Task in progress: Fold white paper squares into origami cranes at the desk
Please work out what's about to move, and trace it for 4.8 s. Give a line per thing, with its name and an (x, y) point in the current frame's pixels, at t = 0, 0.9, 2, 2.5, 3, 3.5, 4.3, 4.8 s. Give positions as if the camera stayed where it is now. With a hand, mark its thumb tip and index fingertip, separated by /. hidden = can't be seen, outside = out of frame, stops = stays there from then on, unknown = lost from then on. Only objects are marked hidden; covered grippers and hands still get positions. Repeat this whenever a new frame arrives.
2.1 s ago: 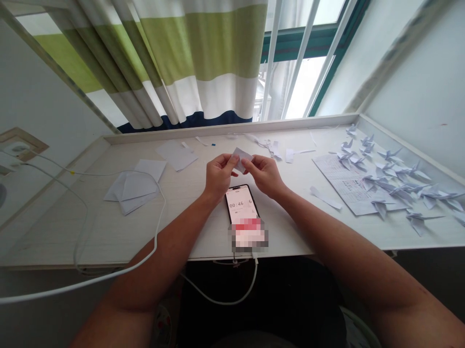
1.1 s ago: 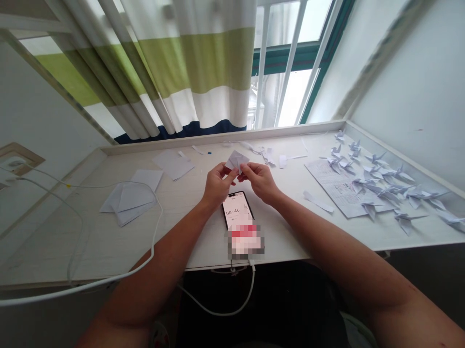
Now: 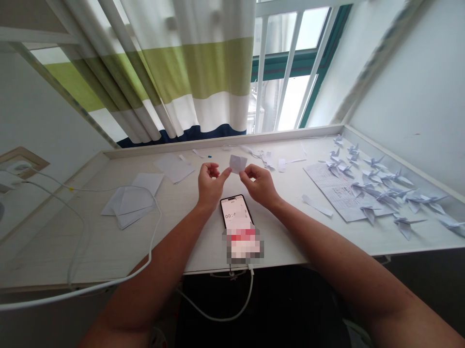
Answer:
folded white origami paper: (238, 163) (237, 167) (242, 180) (242, 177) (240, 177) (241, 178) stops
left hand: (232, 167)/(220, 166) (240, 170)/(240, 171) (242, 176)/(239, 173) (240, 175)/(240, 170) (236, 175)/(237, 170) (241, 175)/(238, 173) (243, 178)/(240, 176) (243, 176)/(238, 182)
right hand: (238, 170)/(243, 179) (239, 176)/(240, 179) (241, 173)/(240, 172) (243, 170)/(242, 169) (237, 202)/(234, 160) (243, 172)/(240, 170) (247, 169)/(247, 171) (243, 173)/(241, 173)

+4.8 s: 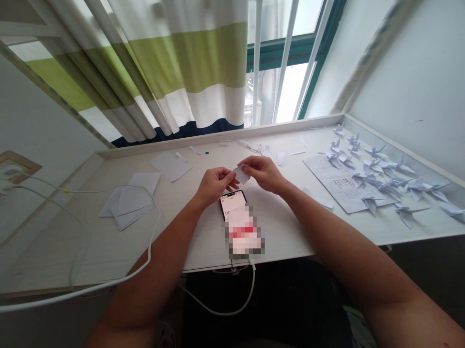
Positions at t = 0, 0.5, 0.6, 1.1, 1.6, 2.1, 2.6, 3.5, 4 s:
folded white origami paper: (242, 175) (242, 176) (243, 177) (241, 169) (243, 169) (245, 170) (244, 169) (241, 168) (240, 164)
left hand: (241, 171)/(237, 177) (236, 165)/(240, 177) (239, 169)/(242, 179) (240, 170)/(238, 175) (242, 172)/(241, 170) (246, 174)/(242, 166) (245, 172)/(240, 167) (243, 170)/(239, 166) (236, 165)/(232, 161)
right hand: (241, 168)/(239, 168) (246, 168)/(242, 170) (245, 168)/(242, 171) (242, 160)/(248, 157) (239, 164)/(242, 164) (239, 162)/(243, 160) (241, 160)/(241, 160) (239, 163)/(240, 159) (245, 155)/(246, 153)

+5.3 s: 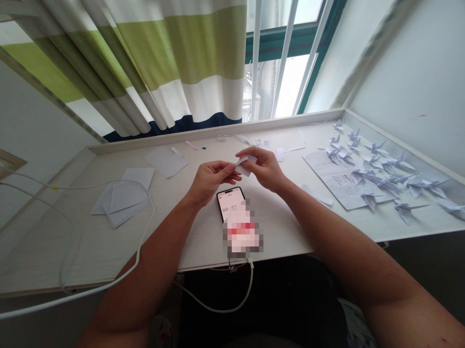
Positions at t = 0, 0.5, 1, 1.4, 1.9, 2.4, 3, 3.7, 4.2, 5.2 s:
folded white origami paper: (243, 166) (240, 162) (243, 167) (242, 168) (243, 168) (242, 166) (239, 163) (232, 160) stops
left hand: (238, 163)/(238, 167) (238, 164)/(236, 164) (242, 168)/(239, 168) (242, 167)/(239, 168) (242, 168)/(240, 170) (241, 167)/(239, 168) (238, 170)/(239, 163) (229, 165)/(232, 157) (227, 164)/(234, 159) (228, 165)/(238, 160)
right hand: (241, 162)/(237, 157) (240, 156)/(241, 155) (240, 156)/(243, 160) (238, 159)/(240, 159) (238, 159)/(240, 160) (237, 159)/(238, 156) (234, 165)/(235, 162) (237, 166)/(237, 169) (232, 163)/(235, 172) (236, 162)/(237, 172)

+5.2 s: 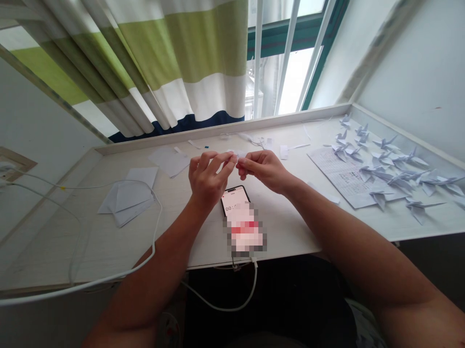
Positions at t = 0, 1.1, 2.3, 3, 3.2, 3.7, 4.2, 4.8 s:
folded white origami paper: (238, 158) (238, 166) (242, 165) (239, 167) (240, 168) (234, 165) stops
left hand: (231, 163)/(240, 158) (240, 163)/(241, 162) (238, 158)/(235, 157) (237, 157)/(236, 166) (239, 158)/(237, 165) (233, 155)/(231, 161) (228, 152)/(230, 165) (231, 152)/(233, 162)
right hand: (238, 160)/(240, 171) (238, 158)/(240, 161) (240, 156)/(238, 159) (238, 157)/(237, 162) (237, 158)/(237, 163) (236, 157)/(239, 168) (234, 157)/(240, 172) (242, 159)/(231, 153)

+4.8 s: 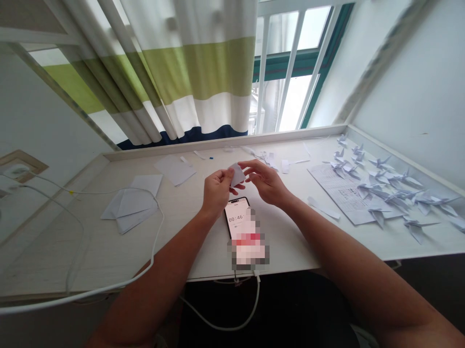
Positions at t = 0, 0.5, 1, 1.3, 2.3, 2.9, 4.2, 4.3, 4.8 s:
folded white origami paper: (237, 175) (240, 174) (244, 170) stops
left hand: (237, 165)/(237, 174) (244, 170)/(244, 176) (248, 173)/(248, 174) (250, 174)/(248, 176) (249, 173)/(245, 177) (249, 175)/(242, 180) (249, 173)/(247, 176) (249, 174)/(248, 177) (250, 175)/(252, 176)
right hand: (247, 172)/(237, 166) (244, 175)/(242, 179) (246, 169)/(249, 173) (246, 168)/(249, 171) (243, 172)/(247, 173) (245, 169)/(246, 174) (246, 168)/(247, 175) (245, 168)/(247, 174) (247, 170)/(248, 179)

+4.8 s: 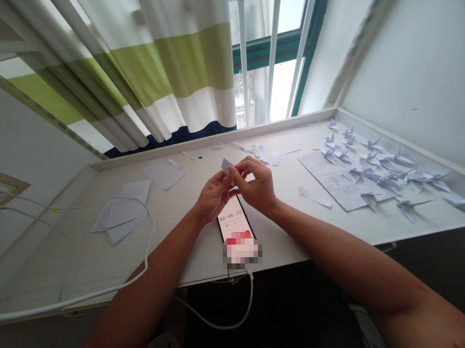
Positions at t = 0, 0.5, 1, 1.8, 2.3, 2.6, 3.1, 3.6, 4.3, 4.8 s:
left hand: (233, 172)/(238, 172) (235, 173)/(235, 178) (236, 174)/(234, 182) (236, 173)/(236, 181) (239, 176)/(240, 176) stops
right hand: (230, 167)/(233, 176) (230, 162)/(235, 171) (233, 161)/(235, 172) (233, 159)/(237, 172) (237, 156)/(241, 170) (237, 158)/(240, 169) (230, 162)/(237, 176) (234, 162)/(232, 157) (233, 161)/(235, 163) (232, 162)/(234, 164)

